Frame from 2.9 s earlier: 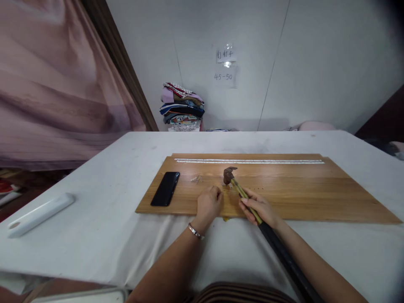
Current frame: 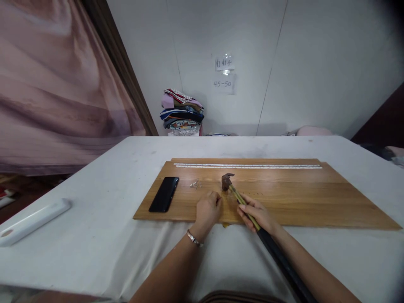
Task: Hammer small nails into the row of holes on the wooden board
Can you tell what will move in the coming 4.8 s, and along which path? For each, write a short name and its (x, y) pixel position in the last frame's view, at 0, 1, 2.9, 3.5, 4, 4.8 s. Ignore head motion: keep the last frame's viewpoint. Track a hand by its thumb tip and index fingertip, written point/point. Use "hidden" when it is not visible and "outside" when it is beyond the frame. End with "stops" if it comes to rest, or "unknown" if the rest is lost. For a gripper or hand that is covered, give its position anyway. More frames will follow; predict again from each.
claw hammer with yellow and black handle: (261, 232) (262, 232) (219, 201) (184, 227) (187, 226) (192, 225)
left hand: (219, 199)/(220, 203) (220, 199)/(219, 203) (229, 152)/(228, 163) (215, 188)/(215, 198) unknown
right hand: (239, 205)/(233, 193) (240, 205)/(234, 194) (221, 178)/(222, 158) (230, 241)/(221, 242) stops

